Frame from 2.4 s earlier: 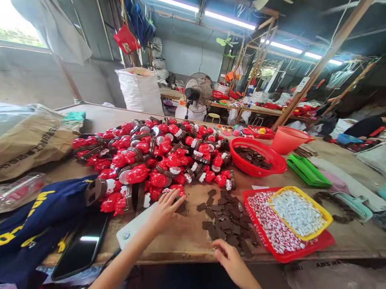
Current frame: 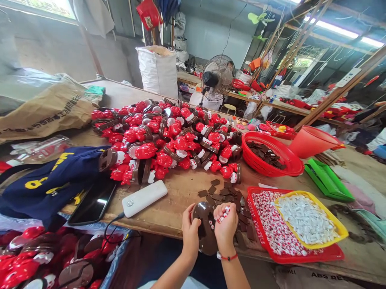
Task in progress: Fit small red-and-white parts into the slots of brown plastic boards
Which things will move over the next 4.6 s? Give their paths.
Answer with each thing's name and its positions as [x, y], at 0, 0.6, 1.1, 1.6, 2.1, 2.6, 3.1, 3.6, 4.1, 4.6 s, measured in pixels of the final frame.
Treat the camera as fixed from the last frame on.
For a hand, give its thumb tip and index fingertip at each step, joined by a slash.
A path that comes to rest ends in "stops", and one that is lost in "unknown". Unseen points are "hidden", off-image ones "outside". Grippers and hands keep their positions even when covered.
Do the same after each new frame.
red toy figure with brown slotted base: [204, 227] [205, 228] [200, 227] [205, 232] [207, 235] [206, 234] [204, 228] [203, 223] [206, 223] [206, 227]
handful of small red-and-white parts: [224, 214] [226, 212] [240, 211] [235, 215] [229, 221] [229, 222] [216, 219] [218, 220] [271, 208] hidden
left hand: [198, 221]/[196, 206] [196, 221]/[195, 207] [189, 215]/[190, 205] [196, 222]/[197, 210] [198, 226]/[198, 212] [198, 226]/[197, 213] [196, 215]/[196, 209] [195, 211]/[197, 207] [192, 207]/[194, 204] [194, 212]/[196, 207]
right hand: [232, 200]/[224, 213] [235, 199]/[225, 214] [241, 199]/[238, 216] [237, 202]/[234, 220] [236, 209]/[227, 226] [235, 210]/[226, 226] [221, 209]/[213, 223] [224, 208]/[216, 226] [263, 200]/[263, 200] [216, 220]/[211, 221]

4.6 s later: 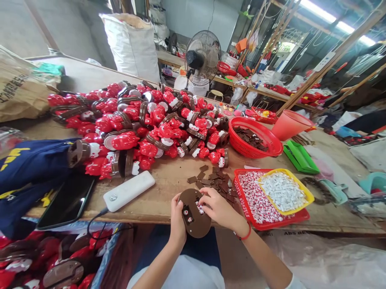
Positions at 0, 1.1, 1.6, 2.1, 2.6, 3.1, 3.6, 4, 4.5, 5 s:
red toy figure with brown slotted base: [195, 213] [191, 204] [190, 203] [189, 203] [189, 204] [190, 204] [190, 205] [191, 211] stops
small white plastic parts: hidden hidden hidden hidden hidden hidden [263, 178] [260, 183] [194, 206] [193, 202]
left hand: [181, 200]/[184, 195] [179, 192]/[180, 188] [179, 193]/[178, 188] [178, 192]/[178, 189] [178, 193]/[178, 188] [179, 193]/[179, 190] [179, 193]/[180, 190] [178, 199]/[180, 194] stops
right hand: [203, 205]/[199, 206] [213, 191]/[209, 187] [257, 179]/[255, 177] [271, 182]/[268, 185] [261, 186]/[260, 187] [266, 185]/[266, 186] [262, 177]/[262, 181] [263, 187]/[259, 189] [199, 208]/[201, 217] [199, 202]/[195, 205]

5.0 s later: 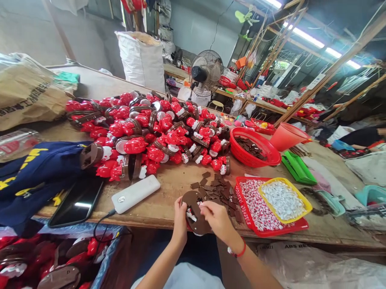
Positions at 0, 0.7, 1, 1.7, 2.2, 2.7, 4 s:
red toy figure with brown slotted base: [196, 213] [187, 209] [189, 210] [195, 214] [196, 214] [192, 214] [190, 216]
small brown cover plate: hidden [215, 201] [215, 201] [189, 206] [190, 206] [187, 206] [183, 214]
left hand: [185, 201]/[185, 197] [181, 212]/[175, 194] [183, 211]/[175, 196] [183, 198]/[189, 190] [186, 197]/[193, 191] [187, 211]/[188, 191] [185, 210]/[192, 193]
right hand: [205, 205]/[201, 208] [218, 202]/[214, 198] [219, 203]/[215, 202] [194, 211]/[184, 205] [193, 211]/[185, 206] [192, 208]/[187, 199] [207, 206]/[201, 209]

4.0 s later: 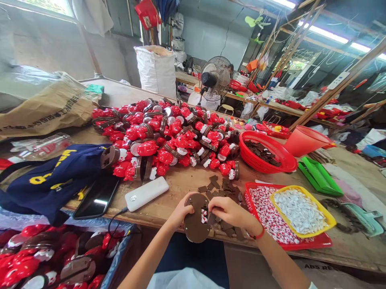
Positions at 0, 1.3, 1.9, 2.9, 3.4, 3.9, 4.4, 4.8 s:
red toy figure with brown slotted base: [197, 218] [181, 262] outside hidden hidden hidden hidden hidden
red toy figure with brown slotted base: [153, 168] [153, 168] [153, 168] [147, 167] [174, 168] [194, 200] [188, 190] [191, 190]
small brown cover plate: [212, 218] [189, 258] hidden hidden hidden hidden hidden hidden
left hand: [192, 212]/[199, 196] [170, 252]/[182, 224] outside [149, 169]/[145, 169] [170, 169]/[170, 167] [186, 210]/[190, 210] [178, 193]/[183, 180] [184, 193]/[183, 183]
right hand: [214, 209]/[208, 212] [211, 230]/[204, 222] [185, 269]/[181, 265] [230, 231]/[223, 230] [228, 202]/[223, 202] [208, 196]/[204, 190] [253, 189]/[249, 185] [252, 190]/[247, 187]

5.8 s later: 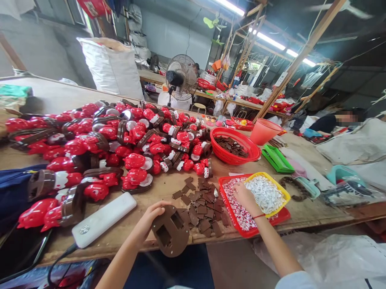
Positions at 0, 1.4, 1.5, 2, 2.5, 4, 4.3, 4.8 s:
red toy figure with brown slotted base: [170, 230] [180, 235] [179, 235] [179, 236] [178, 233] [173, 228] [166, 232] [171, 224]
handful of small red-and-white parts: hidden hidden hidden hidden [230, 189] [190, 199] [195, 201] [189, 209]
left hand: [166, 208]/[172, 205] [177, 212]/[183, 212] [176, 212]/[183, 211] [177, 211]/[183, 211] [175, 210]/[181, 210] [163, 213]/[170, 211] [151, 221]/[158, 215] [161, 217]/[167, 212]
right hand: [235, 190]/[232, 192] [221, 184]/[222, 180] unknown

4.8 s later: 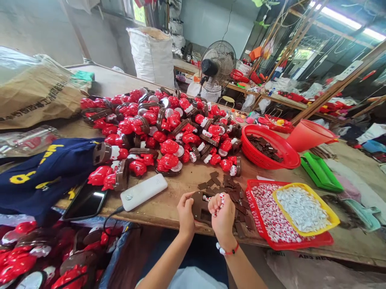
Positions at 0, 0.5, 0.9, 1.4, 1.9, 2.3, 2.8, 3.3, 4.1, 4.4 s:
red toy figure with brown slotted base: [201, 209] [201, 207] [201, 207] [199, 205] [197, 201] [201, 200] [199, 197] [201, 202] [195, 202] [189, 203]
handful of small red-and-white parts: [222, 200] [219, 196] [215, 197] [209, 204] [196, 193] [223, 188] [278, 199] [211, 204] hidden hidden
left hand: [192, 200]/[196, 196] [189, 199]/[193, 195] [190, 199]/[193, 194] [189, 199]/[193, 195] [191, 192]/[194, 190] [188, 195]/[189, 190] [186, 192]/[186, 187] [194, 197]/[194, 192] [178, 196]/[178, 190] [172, 199]/[174, 194]
right hand: [221, 193]/[220, 207] [219, 189]/[217, 204] [215, 190]/[214, 205] [209, 193]/[208, 208] [196, 186]/[197, 198] [221, 178]/[222, 190] [284, 188]/[282, 199] [214, 188]/[209, 203] [226, 170]/[224, 170] [198, 171]/[195, 172]

